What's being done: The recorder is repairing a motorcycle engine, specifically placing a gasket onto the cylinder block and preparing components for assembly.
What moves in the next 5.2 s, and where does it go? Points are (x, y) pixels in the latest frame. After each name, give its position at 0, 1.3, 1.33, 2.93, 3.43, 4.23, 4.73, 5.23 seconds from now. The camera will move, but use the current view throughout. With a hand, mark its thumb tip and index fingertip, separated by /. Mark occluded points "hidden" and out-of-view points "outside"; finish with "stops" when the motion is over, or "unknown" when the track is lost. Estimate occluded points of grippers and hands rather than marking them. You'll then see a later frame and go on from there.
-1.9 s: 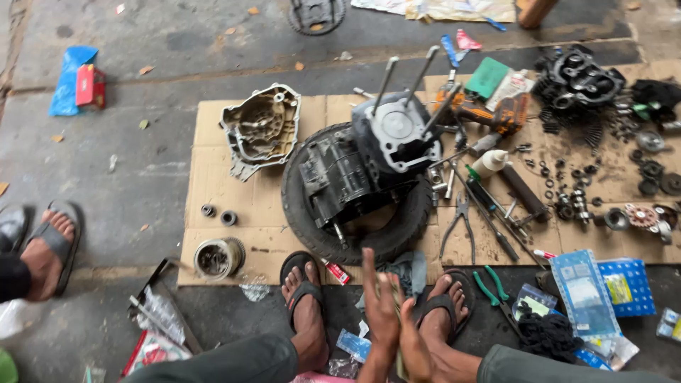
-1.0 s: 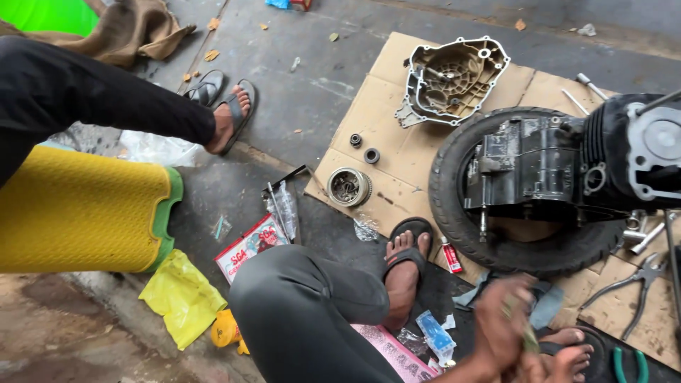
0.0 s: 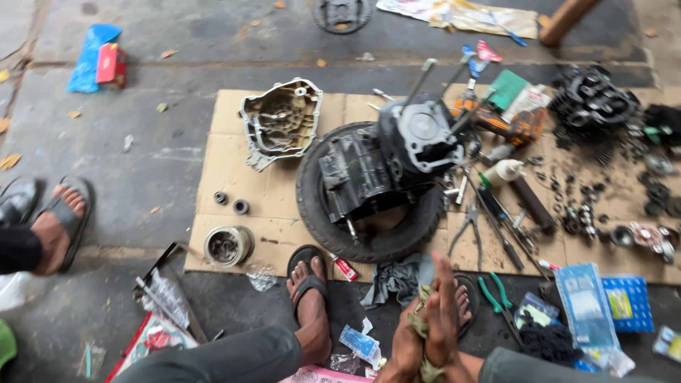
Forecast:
olive green rag: (424, 324) (387, 278) (391, 276) hidden hidden hidden hidden hidden
red and white SGA gasket packet: (155, 346) (155, 346) (155, 346) (155, 346) (155, 346) outside outside outside
left hand: (427, 301)/(445, 283) (400, 266)/(398, 256) (393, 264)/(393, 256) outside outside outside (213, 365)/(209, 365) outside
right hand: (440, 296)/(444, 256) (432, 301)/(396, 288) (430, 302)/(396, 289) unknown

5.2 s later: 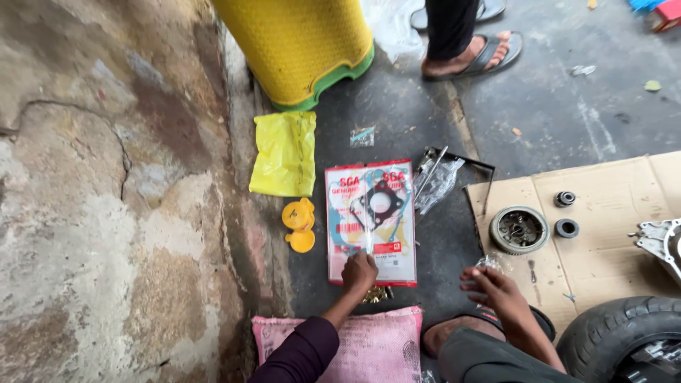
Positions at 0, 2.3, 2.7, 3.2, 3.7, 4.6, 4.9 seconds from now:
black metal cylinder head gasket: (379, 203) hidden (529, 296) outside outside outside outside
red and white SGA gasket packet: (370, 223) (425, 231) (394, 239) (394, 263) hidden hidden hidden
left hand: (375, 255)/(366, 258) (425, 217)/(422, 222) (390, 241)/(384, 250) (552, 210)/(526, 213) outside outside outside

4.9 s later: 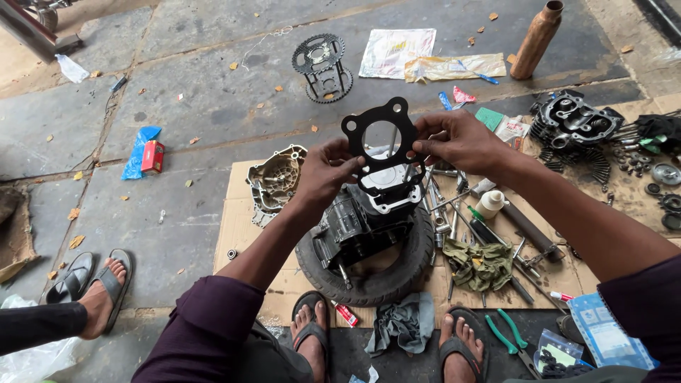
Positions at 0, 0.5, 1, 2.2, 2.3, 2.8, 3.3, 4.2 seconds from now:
left hand: (364, 157)/(362, 157) (366, 160)/(368, 158) (365, 156)/(369, 151) (375, 153)/(362, 133) (375, 151)/(363, 133) (376, 156)/(365, 137) (376, 157)/(365, 138) (379, 161)/(363, 143)
right hand: (414, 147)/(408, 146) (418, 145)/(411, 144) (417, 142)/(412, 123) (417, 135)/(410, 114) (416, 134)/(409, 113) (417, 131)/(408, 113) (418, 135)/(409, 123) (415, 145)/(406, 140)

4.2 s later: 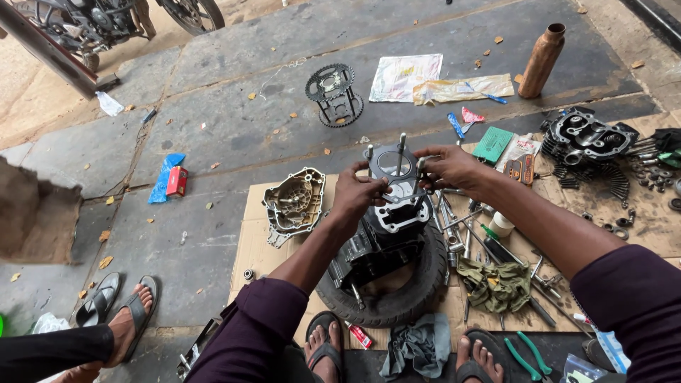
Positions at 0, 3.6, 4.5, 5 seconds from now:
black metal cylinder head gasket: (395, 170) (417, 211) (400, 197) (403, 199)
left hand: (386, 179)/(371, 162) (390, 242)/(400, 210) (400, 235)/(391, 203) (402, 236)/(386, 198)
right hand: (421, 163)/(413, 159) (459, 208)/(435, 175) (433, 224)/(427, 191) (433, 225)/(430, 194)

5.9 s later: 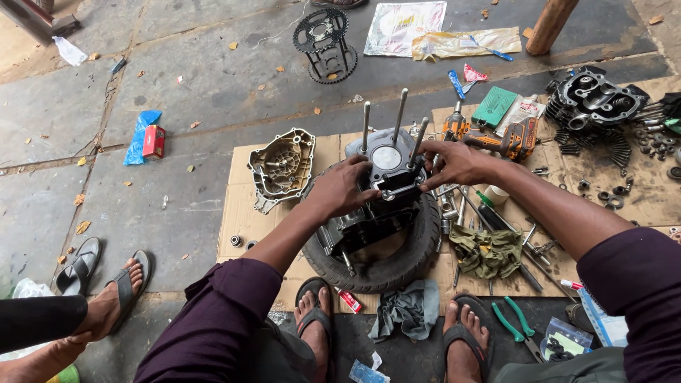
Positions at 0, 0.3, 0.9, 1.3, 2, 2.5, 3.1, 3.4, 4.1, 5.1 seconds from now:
black metal cylinder head gasket: (388, 164) (388, 164) (391, 163) (393, 158) (396, 118) (394, 106) (405, 116) (397, 119) stops
left hand: (379, 194)/(369, 165) (377, 193)/(362, 163) (367, 168)/(371, 169) (361, 163)/(368, 167) (378, 129)/(381, 132) (379, 129)/(385, 117) (368, 117)/(375, 128) (377, 138)/(377, 139) (381, 137)/(374, 134) (378, 137)/(368, 130)
right hand: (423, 192)/(418, 157) (425, 157)/(418, 159) (421, 155)/(417, 159) (420, 150)/(414, 150) (430, 115)/(420, 106) (416, 106)/(401, 75) (418, 85)/(414, 80) (408, 87)/(414, 85) (414, 102)/(409, 93) (419, 110)/(416, 96)

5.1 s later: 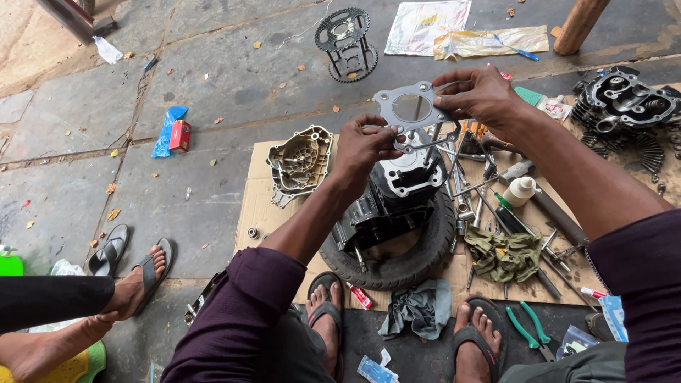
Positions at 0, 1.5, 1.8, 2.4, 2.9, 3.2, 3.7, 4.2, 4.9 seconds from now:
black metal cylinder head gasket: (414, 114) (406, 159) (405, 160) (405, 162) (404, 163) (404, 161) (399, 157) stops
left hand: (395, 128)/(386, 121) (378, 154)/(368, 148) (379, 159)/(378, 157) (378, 172)/(381, 176) (383, 175)/(379, 179) (379, 181)/(385, 177) (359, 196)/(386, 165) (345, 199)/(371, 172) (346, 194)/(370, 180)
right hand: (437, 102)/(434, 88) (442, 138)/(437, 127) (441, 150)/(437, 142) (441, 167)/(434, 156) (441, 170)/(433, 158) (442, 171)/(436, 159) (629, 119)/(649, 134) (664, 187)/(664, 202) (606, 170)/(608, 165)

